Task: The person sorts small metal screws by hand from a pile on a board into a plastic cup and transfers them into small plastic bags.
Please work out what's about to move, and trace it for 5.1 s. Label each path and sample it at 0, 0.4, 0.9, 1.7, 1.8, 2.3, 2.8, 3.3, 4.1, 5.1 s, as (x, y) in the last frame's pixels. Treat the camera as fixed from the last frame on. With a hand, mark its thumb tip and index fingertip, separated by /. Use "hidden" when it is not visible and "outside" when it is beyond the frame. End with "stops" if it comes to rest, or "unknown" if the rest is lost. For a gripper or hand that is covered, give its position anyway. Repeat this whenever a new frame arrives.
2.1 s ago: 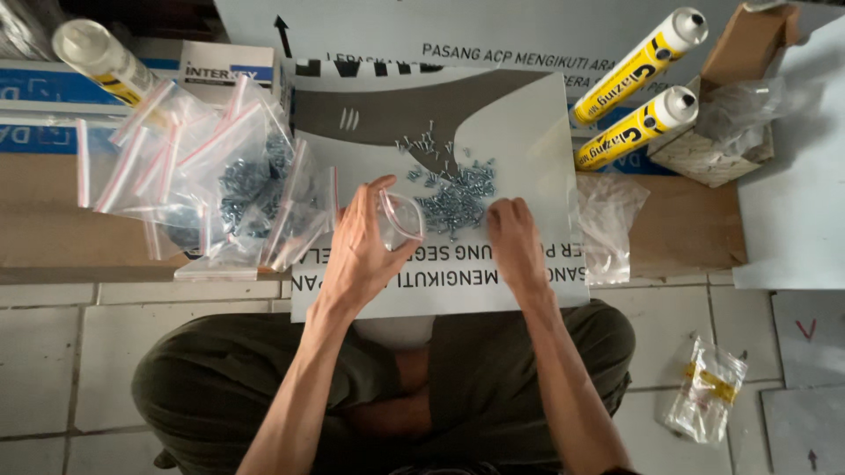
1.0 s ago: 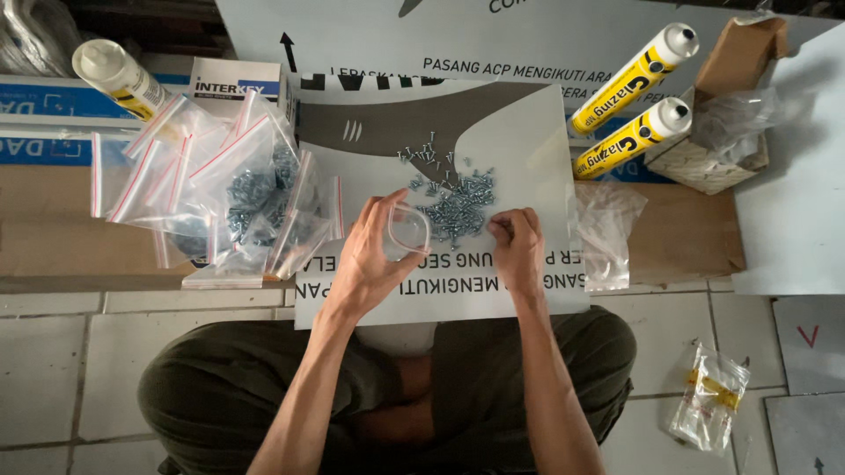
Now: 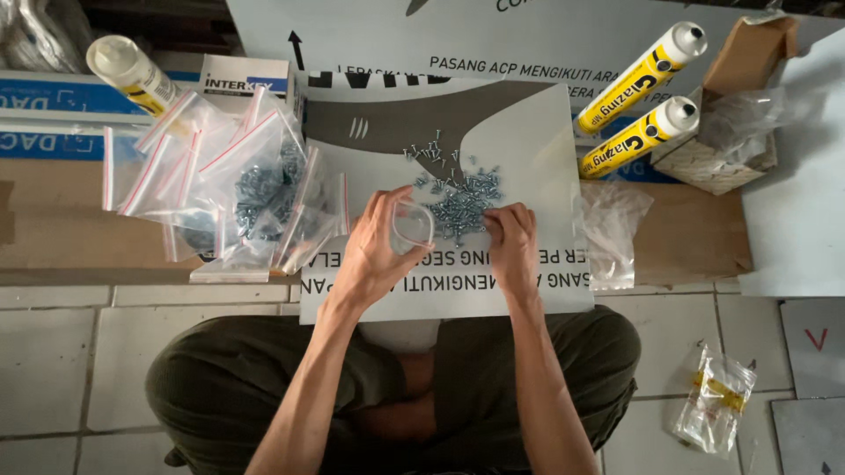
right hand: (484, 219)/(486, 218) (491, 222)/(488, 222) (449, 207)/(443, 200) (485, 230)/(483, 230) (489, 228)/(487, 226) (478, 235)/(477, 233) (471, 214)/(471, 210) (478, 238)/(483, 229) (469, 222)/(469, 220) (472, 233)/(471, 229)

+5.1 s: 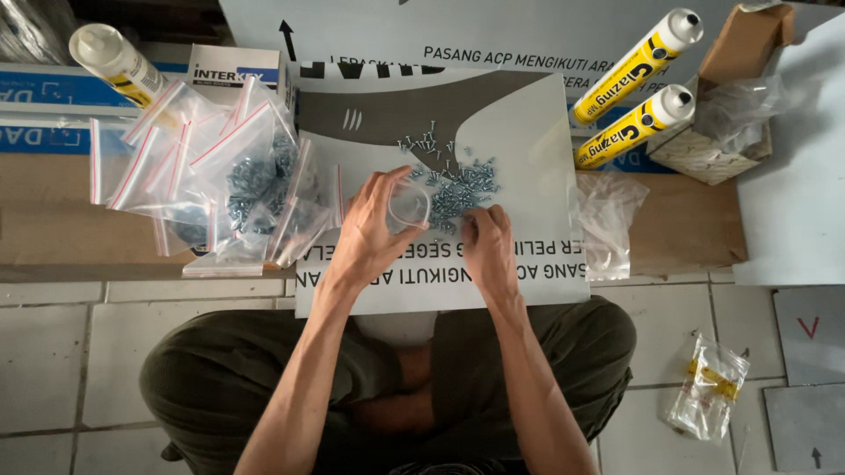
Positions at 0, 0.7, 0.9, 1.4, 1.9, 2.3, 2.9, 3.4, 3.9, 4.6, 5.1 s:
right hand: (468, 225)/(468, 222) (476, 215)/(476, 211) (434, 204)/(429, 200) (448, 232)/(454, 231) (464, 227)/(467, 231) (437, 194)/(433, 193) (442, 237)/(442, 227) (446, 215)/(452, 212) (445, 236)/(447, 237) (437, 228)/(439, 226) (457, 224)/(456, 220)

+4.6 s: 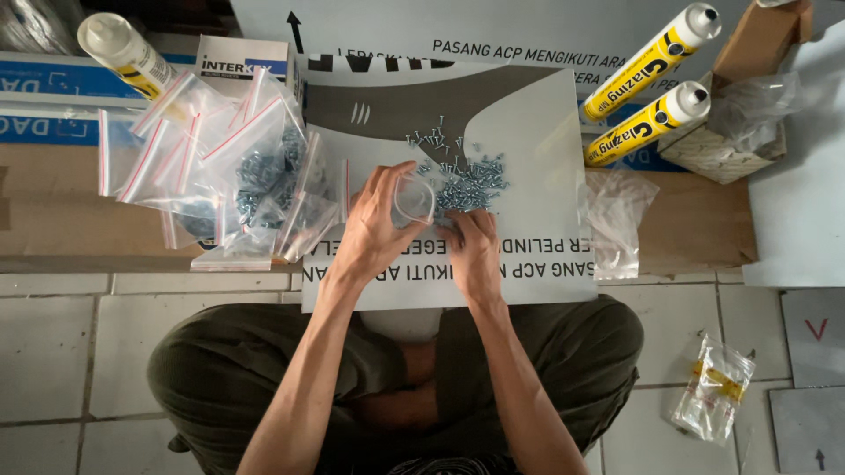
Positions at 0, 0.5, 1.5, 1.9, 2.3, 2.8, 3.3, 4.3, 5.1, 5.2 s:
right hand: (445, 223)/(446, 221) (465, 219)/(464, 215) (434, 226)/(450, 230) (462, 192)/(471, 188) (438, 214)/(439, 212) (445, 229)/(445, 233) (433, 189)/(430, 183) (484, 214)/(485, 210) (432, 192)/(429, 181) (453, 191)/(449, 182)

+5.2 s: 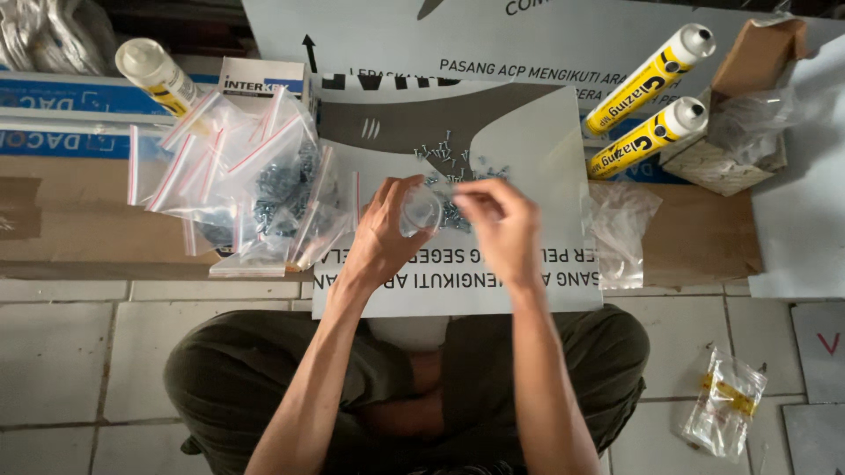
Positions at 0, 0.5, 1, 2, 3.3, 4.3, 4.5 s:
small clear zip bag: (421, 211) (422, 213) (425, 212) (430, 213) (421, 211) (428, 189) (428, 188)
left hand: (428, 232)/(422, 177) (430, 233)/(426, 176) (432, 231)/(427, 176) (436, 234)/(431, 178) (427, 232)/(422, 176) (439, 210)/(428, 154) (442, 213)/(430, 157)
right hand: (459, 201)/(456, 193) (476, 220)/(487, 213) (495, 217)/(500, 213) (469, 207)/(472, 201) (493, 226)/(490, 225) (481, 218)/(481, 214) (481, 217)/(481, 219)

